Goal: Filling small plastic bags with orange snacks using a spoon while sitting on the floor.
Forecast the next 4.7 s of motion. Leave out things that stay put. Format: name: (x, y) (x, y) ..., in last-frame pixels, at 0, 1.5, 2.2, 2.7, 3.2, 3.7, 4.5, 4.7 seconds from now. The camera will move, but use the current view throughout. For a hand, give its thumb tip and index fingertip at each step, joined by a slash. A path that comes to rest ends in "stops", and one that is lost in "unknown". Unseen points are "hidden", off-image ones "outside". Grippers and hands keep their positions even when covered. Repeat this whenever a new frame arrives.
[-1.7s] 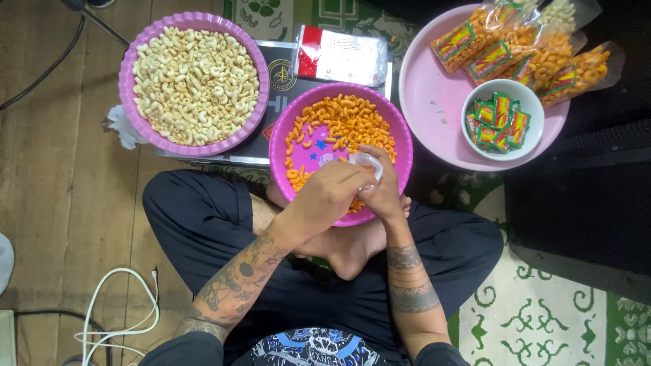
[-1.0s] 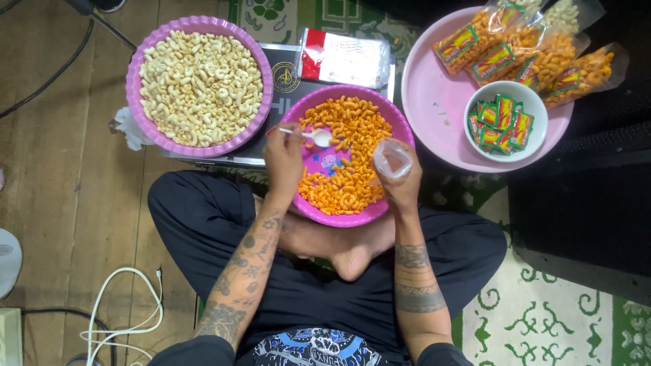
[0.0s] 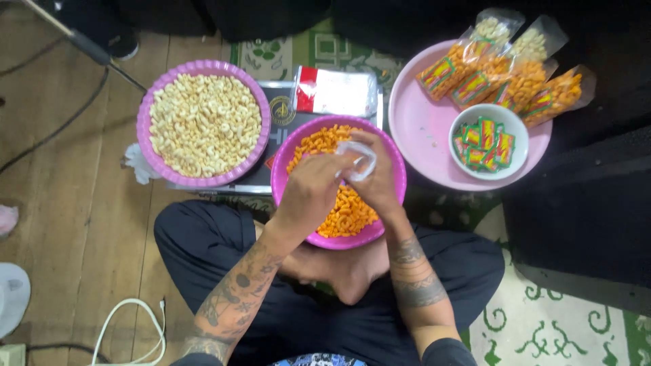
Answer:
white plastic spoon: (348, 168) (312, 148) (324, 143) (331, 154) (338, 166) (346, 173) (282, 139) (307, 152)
small clear plastic bag: (356, 162) (370, 161) (368, 164) (363, 173) (359, 172) (359, 175) (385, 160) (382, 161)
left hand: (347, 167)/(356, 159) (305, 146)/(308, 145) (306, 136)/(310, 138) (361, 176)/(368, 175) (337, 165)/(344, 162) (332, 168)/(343, 172) (263, 136)/(262, 139) (286, 150)/(285, 151)
right hand: (332, 173)/(353, 133) (345, 162)/(365, 137) (343, 163)/(365, 138) (343, 176)/(356, 146) (339, 173)/(356, 145) (336, 176)/(354, 147) (360, 158)/(381, 130) (356, 159)/(376, 132)

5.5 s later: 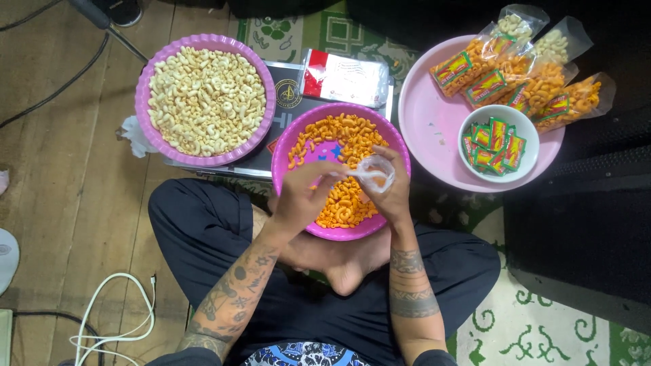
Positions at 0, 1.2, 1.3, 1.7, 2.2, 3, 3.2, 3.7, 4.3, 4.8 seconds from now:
white plastic spoon: (356, 173) (354, 184) (344, 174) (337, 156) (302, 142) (316, 138) (342, 145) (370, 181) (334, 156) (338, 160)
small clear plastic bag: (375, 175) (361, 183) (364, 177) (375, 173) (382, 170) (380, 171) (379, 171) (376, 173) (348, 165) (353, 166)
left hand: (341, 174)/(346, 171) (349, 179)/(351, 178) (340, 173)/(343, 170) (316, 151)/(317, 150) (282, 144)/(279, 138) (281, 140)/(277, 136) (317, 146)/(311, 145) (353, 176)/(363, 184) (314, 151)/(318, 149) (319, 157)/(330, 155)
right hand: (351, 178)/(374, 146) (343, 186)/(356, 156) (348, 182)/(365, 152) (359, 172)/(375, 150) (366, 170)/(385, 147) (363, 171)/(387, 147) (360, 172)/(383, 148) (355, 178)/(379, 150) (355, 183)/(360, 156) (361, 174)/(358, 163)

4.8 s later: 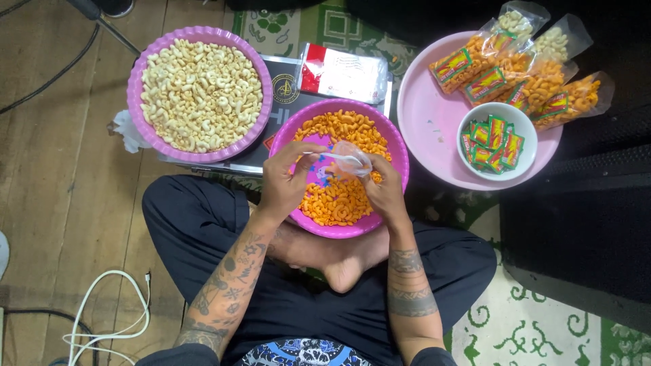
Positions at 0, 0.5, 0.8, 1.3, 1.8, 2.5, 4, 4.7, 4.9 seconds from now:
white plastic spoon: (336, 157) (343, 167) (343, 173) (285, 140) (317, 148) (335, 150) (301, 178) (306, 169) (308, 168)
small clear plastic bag: (349, 162) (352, 169) (350, 171) (370, 163) (374, 162) (366, 163) (341, 175) (342, 172) (347, 174)
left hand: (316, 153)/(327, 151) (338, 163)/(342, 160) (338, 167)/(344, 165) (267, 136)/(268, 131) (293, 143)/(296, 138) (319, 150)/(326, 148) (325, 169)/(319, 170) (324, 166)/(323, 161) (323, 164)/(324, 162)
right hand: (358, 170)/(354, 159) (361, 167)/(351, 157) (356, 170)/(345, 160) (380, 158)/(373, 153) (383, 159)/(378, 152) (373, 166)/(370, 156) (357, 194)/(371, 176) (366, 171)/(369, 155) (374, 180)/(377, 163)

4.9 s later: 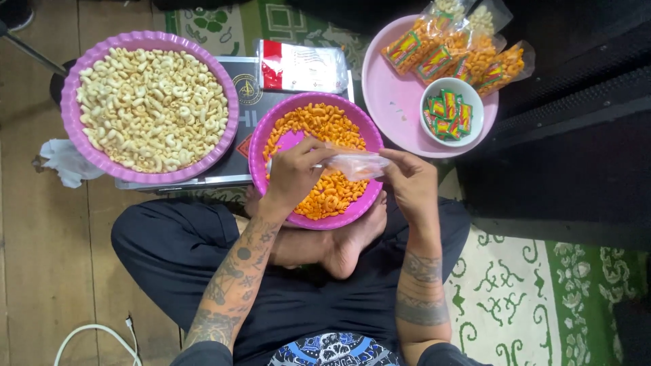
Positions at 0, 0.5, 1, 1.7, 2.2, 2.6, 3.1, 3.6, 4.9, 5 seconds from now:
white plastic spoon: (317, 166) (325, 169) (322, 171) (312, 166) (311, 166) (315, 171) (307, 166) (307, 200) (320, 176) (289, 182)
small clear plastic bag: (357, 165) (352, 164) (362, 160) (355, 156) (357, 155) (365, 163) (344, 169) stops
left hand: (332, 159)/(334, 157) (359, 175)/(342, 151) (360, 187)/(348, 139) (327, 165)/(323, 159) (324, 164)/(322, 162) (327, 164)/(334, 137) (330, 165)/(328, 163) (320, 160)/(324, 162) (326, 172)/(330, 171) (331, 177)/(336, 177)
right hand: (384, 165)/(382, 149) (369, 161)/(375, 156) (390, 150)/(386, 147) (354, 176)/(375, 148) (408, 157)/(397, 144) (379, 162)/(383, 161) (349, 175)/(353, 171) (370, 163)/(361, 165) (360, 170)/(346, 163) (362, 173)/(348, 162)

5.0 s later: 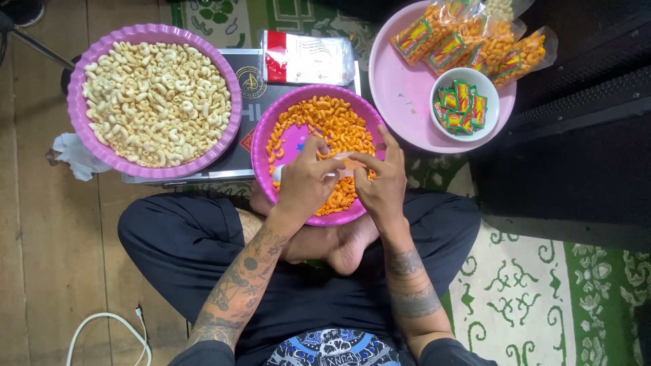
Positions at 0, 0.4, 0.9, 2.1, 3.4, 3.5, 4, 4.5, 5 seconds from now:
white plastic spoon: (290, 175) (289, 175) (313, 168) (313, 175) (272, 134) (271, 134) (307, 146) (302, 133) (378, 132)
small clear plastic bag: (347, 165) (340, 156) (344, 156) (341, 155) (395, 137) (399, 130) (396, 113) (389, 126) (365, 134)
left hand: (334, 170)/(339, 171) (331, 165)/(338, 147) (333, 167)/(327, 139) (329, 168)/(335, 170) (258, 138)/(259, 122) (257, 138)/(257, 123) (287, 146)/(289, 140) (272, 137)/(273, 131) (360, 138)/(377, 130)
right hand: (366, 167)/(351, 155) (346, 184)/(360, 155) (336, 172)/(345, 143) (338, 176)/(356, 147) (365, 152)/(379, 138) (369, 147)/(383, 136) (365, 128)/(383, 118) (362, 143)/(379, 127) (349, 150)/(364, 132)

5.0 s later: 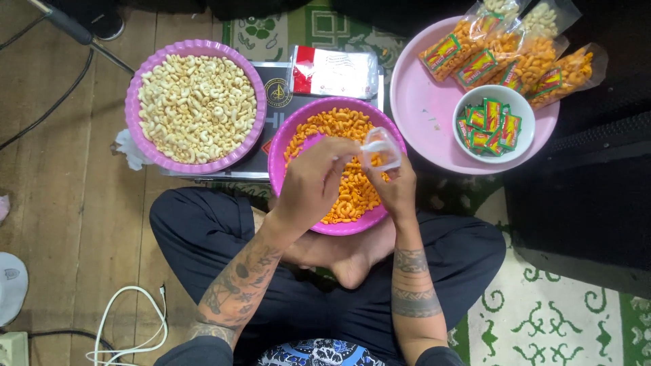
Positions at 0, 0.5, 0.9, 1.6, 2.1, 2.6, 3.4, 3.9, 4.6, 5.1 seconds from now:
white plastic spoon: (364, 149) (367, 152) (369, 153) (359, 152) (369, 164) (361, 154) (345, 136) (310, 143) (307, 138) (362, 154)
small clear plastic bag: (379, 151) (365, 158) (375, 161) (369, 152) (366, 169) (364, 175) (393, 152) (400, 156) (394, 157) (384, 162)
left hand: (346, 154)/(362, 147) (366, 170)/(382, 170) (356, 155)/(370, 153) (354, 154)/(367, 148) (359, 161)/(369, 156) (365, 172)/(377, 165) (325, 141)/(335, 133) (295, 141)/(298, 138) (279, 137)/(281, 132) (342, 150)/(356, 149)
right hand: (360, 167)/(379, 150) (359, 175)/(375, 152) (361, 174)/(383, 145) (403, 154)/(385, 139) (395, 156)/(380, 142) (351, 187)/(373, 151) (366, 165)/(389, 146) (379, 179)/(394, 147) (378, 184)/(389, 150) (370, 190)/(379, 156)

